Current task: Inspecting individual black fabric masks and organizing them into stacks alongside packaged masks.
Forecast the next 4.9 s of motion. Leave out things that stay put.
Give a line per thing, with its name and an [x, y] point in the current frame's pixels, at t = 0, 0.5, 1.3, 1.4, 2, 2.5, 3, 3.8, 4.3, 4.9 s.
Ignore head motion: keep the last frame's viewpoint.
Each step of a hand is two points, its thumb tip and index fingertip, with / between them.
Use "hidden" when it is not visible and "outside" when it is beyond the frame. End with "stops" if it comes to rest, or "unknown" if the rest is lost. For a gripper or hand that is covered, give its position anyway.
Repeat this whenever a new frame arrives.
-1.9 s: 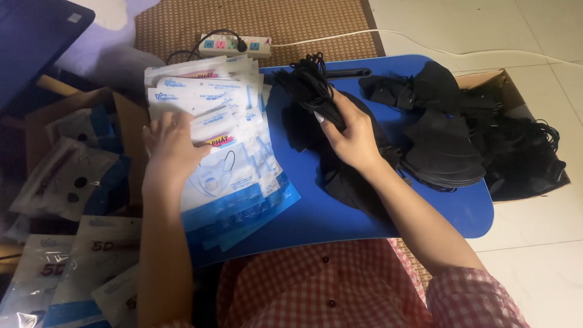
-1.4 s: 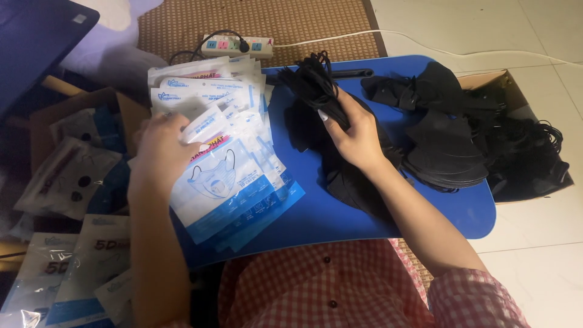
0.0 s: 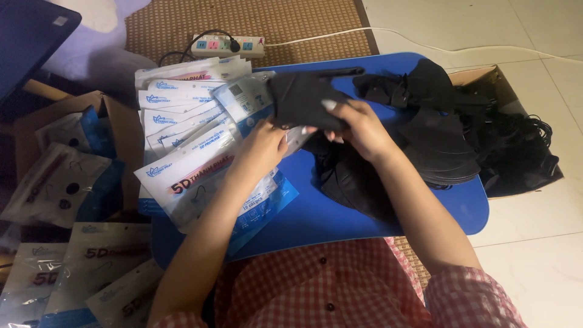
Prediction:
white and blue mask pouch: [255, 105] [245, 88] [282, 91] [288, 93] [299, 78] [230, 71] [235, 74] [275, 114] [265, 96] [265, 96]
bundle of black masks: [308, 100] [309, 113] [320, 121] hidden hidden hidden hidden hidden hidden hidden
small stack of black masks: [301, 131] [301, 131] [301, 131] [301, 131] [301, 131] [301, 131] [315, 126] [362, 62] [289, 97] [260, 93]
left hand: [283, 138]/[284, 136] [267, 111]/[271, 104] [306, 128]/[308, 118] [315, 139]/[317, 129] [271, 109]/[294, 93] [212, 93]/[214, 84] [215, 91]/[215, 84] [244, 112]/[236, 94] [294, 121]/[287, 116] [256, 105]/[264, 108]
right hand: [329, 103]/[326, 115] [328, 118]/[335, 128] [314, 124]/[318, 134] [314, 137]/[307, 132] [335, 108]/[334, 125] [334, 102]/[336, 89] [312, 142]/[323, 121] [378, 72]/[380, 73] [315, 115]/[320, 102] [318, 129]/[314, 102]

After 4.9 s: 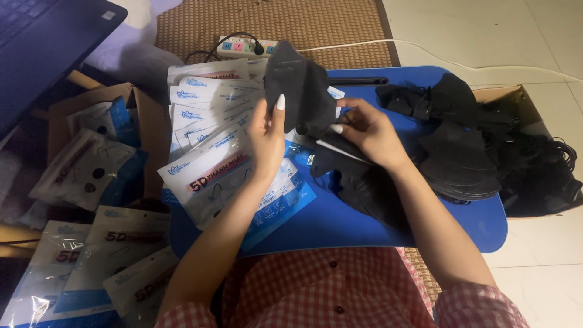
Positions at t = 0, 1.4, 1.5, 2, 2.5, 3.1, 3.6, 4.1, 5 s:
small stack of black masks: [297, 91] [308, 108] [309, 110] [325, 117] [326, 121] [323, 129] [324, 129] [321, 145] [295, 102]
black fabric mask: hidden [365, 99] [361, 102] [350, 104] hidden hidden hidden hidden hidden
left hand: [280, 105]/[287, 108] [287, 109]/[291, 105] [290, 109]/[291, 105] [302, 113]/[304, 108] [309, 117]/[304, 106] [314, 105]/[310, 106] [302, 111]/[306, 111] [317, 125]/[313, 111] [292, 108]/[291, 120]
right hand: [338, 132]/[336, 105] [379, 103]/[378, 80] [371, 110]/[374, 89] [386, 91]/[362, 105] [339, 116]/[351, 93] [337, 117]/[341, 105] [341, 118]/[344, 107] [331, 133]/[334, 127] [353, 109]/[362, 92]

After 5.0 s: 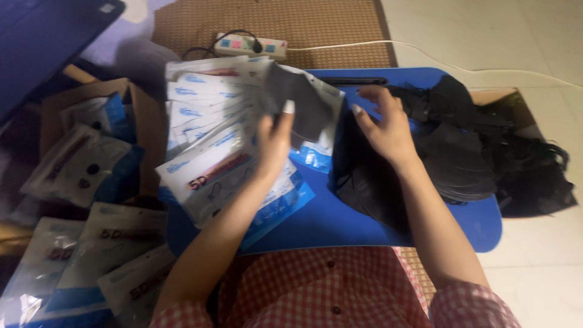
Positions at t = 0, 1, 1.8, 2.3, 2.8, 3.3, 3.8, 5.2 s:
small stack of black masks: [297, 102] [287, 101] [287, 103] [288, 104] [289, 106] [288, 106] [291, 105] [285, 105]
black fabric mask: hidden hidden hidden hidden [353, 119] [351, 119] [351, 120] [346, 103]
left hand: [294, 108]/[293, 120] [278, 107]/[283, 109] [280, 108]/[284, 109] [279, 108]/[283, 113] stops
right hand: [355, 110]/[364, 92] [388, 83]/[384, 88] [358, 135]/[374, 109] [365, 127]/[376, 107] [365, 119]/[365, 103] [360, 122]/[356, 99] [359, 123]/[369, 113] [374, 96]/[379, 103]

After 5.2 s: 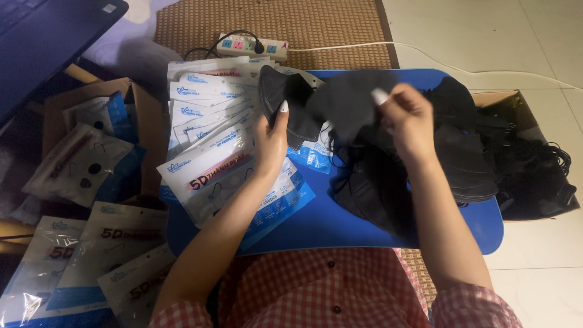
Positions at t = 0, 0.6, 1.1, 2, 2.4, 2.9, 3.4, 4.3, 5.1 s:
small stack of black masks: [290, 103] [297, 105] [305, 103] [298, 104] [288, 101] [289, 102] [290, 103] [302, 107] [301, 108]
black fabric mask: [351, 102] [309, 107] hidden hidden hidden hidden hidden hidden hidden
black fabric mask: hidden hidden hidden hidden [361, 118] [362, 119] [368, 86] [311, 105] hidden
left hand: [286, 108]/[290, 112] [286, 106]/[290, 105] [299, 115]/[300, 120] [298, 117]/[300, 119] [288, 111]/[291, 114] [289, 112]/[292, 114] [292, 115]/[292, 115] [288, 116]/[299, 103] [287, 114]/[292, 111]
right hand: [379, 95]/[384, 102] [340, 128]/[328, 120] [347, 126]/[339, 102] [374, 98]/[380, 83] [358, 134]/[378, 108] [360, 136]/[377, 109] [369, 111]/[395, 64] [322, 140]/[311, 126] [366, 124]/[388, 108]

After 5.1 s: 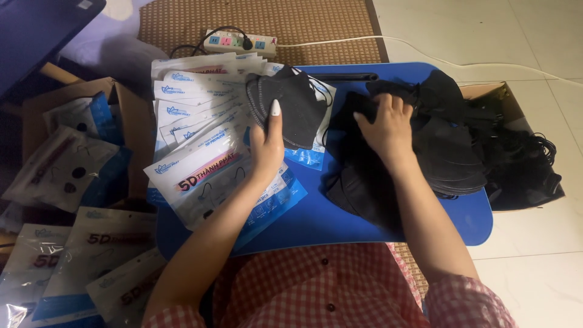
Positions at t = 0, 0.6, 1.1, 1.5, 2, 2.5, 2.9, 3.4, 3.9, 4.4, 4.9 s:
small stack of black masks: [290, 106] [293, 109] [293, 110] [295, 109] [293, 108] [284, 99] [286, 110] [288, 118] [291, 124] [310, 101] [288, 95]
black fabric mask: [355, 114] [352, 109] [354, 88] [302, 104] hidden hidden hidden hidden hidden hidden hidden
left hand: [276, 112]/[281, 109] [279, 113]/[288, 112] [284, 112]/[290, 113] [279, 118]/[294, 115] [278, 115]/[293, 114] [268, 116]/[276, 111] [239, 93]/[264, 78] [239, 93]/[257, 84] [248, 102]/[265, 104] [300, 113]/[301, 107] [275, 96]/[276, 90]
right hand: [356, 120]/[377, 104] [359, 102]/[369, 98] [380, 94]/[375, 75] [302, 154]/[313, 105] [317, 131]/[306, 104] [324, 118]/[317, 113] [306, 143]/[308, 136] [302, 160]/[305, 163] [295, 160]/[312, 164] [318, 123]/[321, 149] [382, 126]/[391, 101]

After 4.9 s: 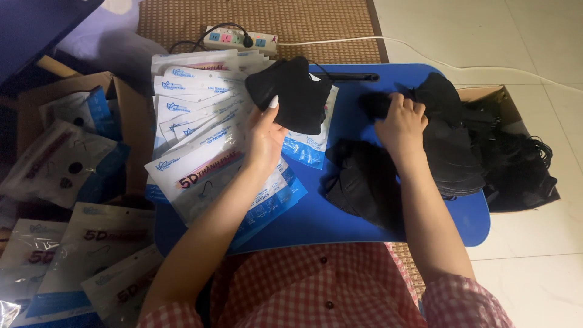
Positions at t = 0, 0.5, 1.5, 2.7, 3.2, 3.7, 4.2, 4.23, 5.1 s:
small stack of black masks: [290, 94] [295, 100] [297, 104] [290, 99] [290, 104] [301, 108] [293, 100] stops
black fabric mask: [436, 95] [358, 98] [306, 106] hidden hidden hidden hidden hidden hidden
black fabric mask: [377, 105] [374, 107] [363, 113] [359, 95] [343, 72] [311, 101] hidden hidden hidden
thick stack of black masks: [451, 158] [451, 158] [451, 158] [451, 158] [451, 158] [451, 158] [451, 158] [451, 158] [367, 110]
left hand: [277, 95]/[278, 88] [288, 101]/[289, 97] [290, 108]/[290, 107] [279, 104]/[279, 101] [283, 107]/[282, 104] [286, 94]/[288, 85] [282, 110]/[284, 96] [282, 109]/[284, 97] [283, 103]/[283, 97]
right hand: [382, 126]/[392, 101] [386, 83]/[383, 78] [383, 79]/[378, 78] [365, 114]/[369, 112] [360, 97]/[355, 99] [331, 125]/[329, 125] [394, 159]/[412, 113] [401, 168]/[423, 120] [379, 109]/[399, 114]

